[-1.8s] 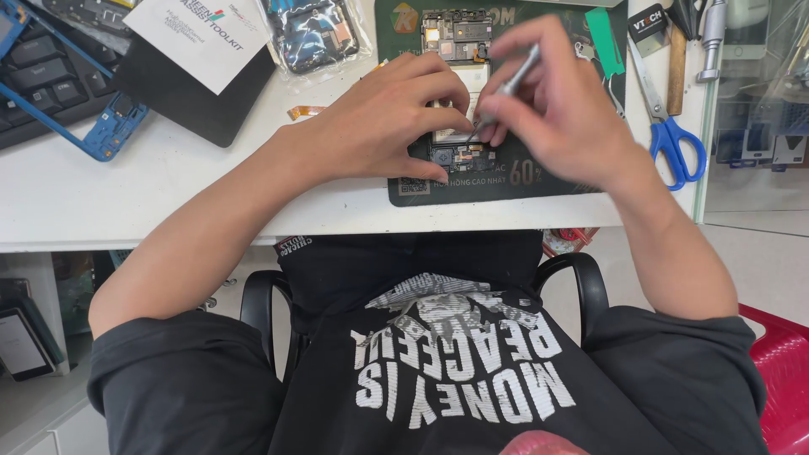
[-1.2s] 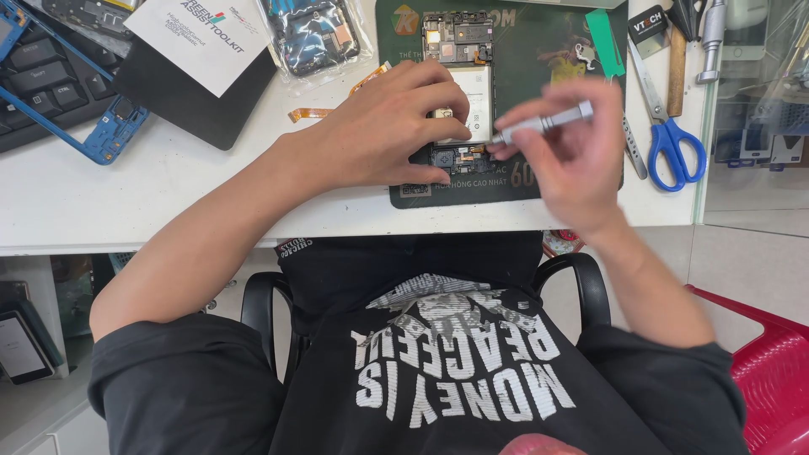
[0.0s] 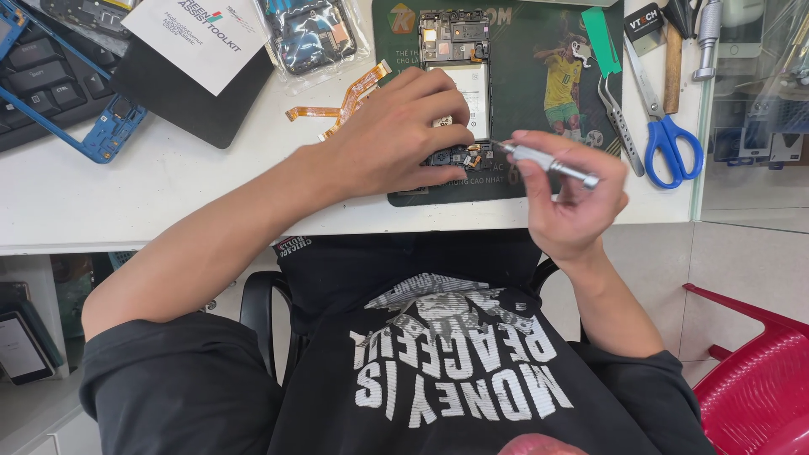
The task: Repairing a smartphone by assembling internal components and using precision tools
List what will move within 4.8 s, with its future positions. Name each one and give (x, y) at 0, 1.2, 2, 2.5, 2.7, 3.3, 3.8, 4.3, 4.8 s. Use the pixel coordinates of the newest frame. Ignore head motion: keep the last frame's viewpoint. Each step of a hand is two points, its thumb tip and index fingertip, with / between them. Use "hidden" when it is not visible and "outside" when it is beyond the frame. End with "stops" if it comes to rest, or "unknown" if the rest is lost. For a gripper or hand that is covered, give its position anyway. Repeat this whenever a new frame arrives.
opened smartphone with battery: (458, 90) (458, 90) (458, 90) (458, 90) (458, 90) (461, 93) (469, 80) (444, 92) (449, 111)
silver precision screwdriver: (547, 163) (515, 129) (539, 126) (553, 125) (559, 124) (486, 121) (504, 152) (485, 192) (501, 203)
left hand: (468, 173)/(464, 139) (480, 121)/(466, 134) (427, 82)/(407, 101) (424, 80)/(407, 88) (411, 75)/(403, 85) (404, 71)/(396, 99) (474, 133)/(490, 57) (470, 115)/(509, 81) (475, 144)/(502, 116)
right hand: (526, 161)/(564, 155) (470, 134)/(476, 137) unknown

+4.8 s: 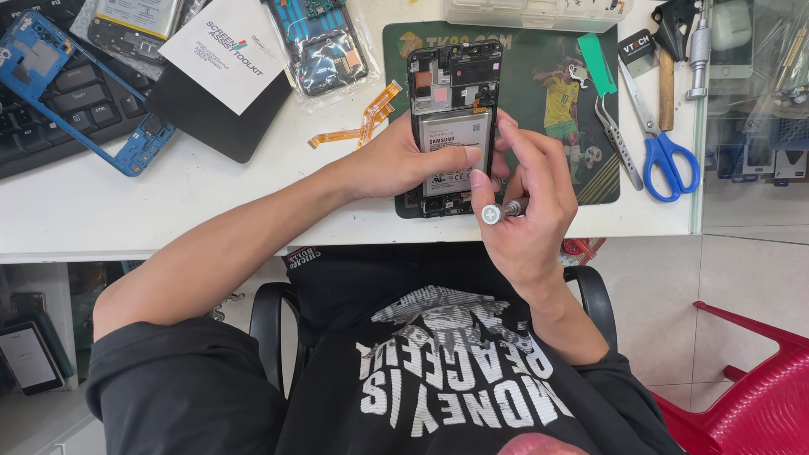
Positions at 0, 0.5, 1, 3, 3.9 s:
opened smartphone with battery: (454, 128) (456, 120) (437, 109) (489, 131) (491, 131)
silver precision screwdriver: (502, 211) (540, 201) (556, 167) (674, 98) (674, 98)
left hand: (478, 158)/(503, 133) (473, 133)/(500, 106) (435, 69)/(488, 96) (447, 165)/(462, 94) (452, 164)/(464, 98)
right hand: (482, 167)/(504, 125) (515, 152)/(523, 120) (539, 146)/(546, 121) unknown

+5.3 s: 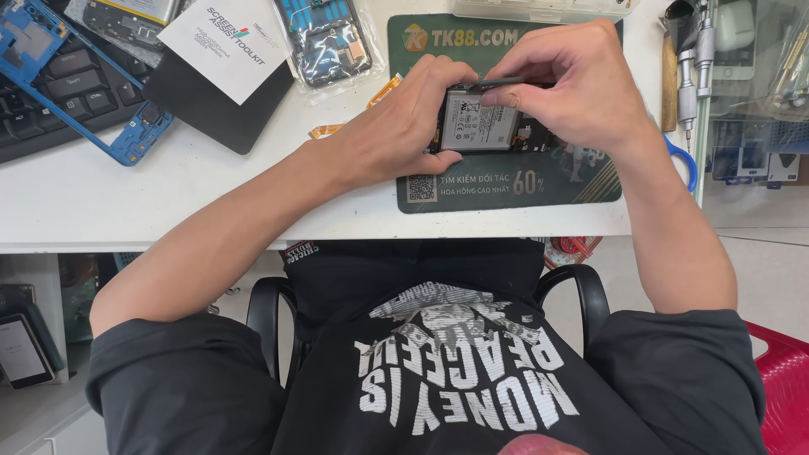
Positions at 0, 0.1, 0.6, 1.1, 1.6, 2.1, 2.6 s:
flat metal pry tool: (497, 83) (497, 76) (501, 96) (496, 103) (501, 112) (494, 115) (489, 105)
left hand: (457, 159)/(469, 81) (456, 158)/(471, 76) (455, 153)/(477, 64) (453, 150)/(476, 64) (451, 153)/(477, 67) (446, 144)/(477, 68) (453, 150)/(473, 71)
right hand: (482, 92)/(489, 84) (482, 88)/(488, 77) (486, 89)/(497, 88) (505, 86)/(498, 94) (527, 95)/(502, 96) (522, 102)/(501, 101) (495, 91)/(491, 92)

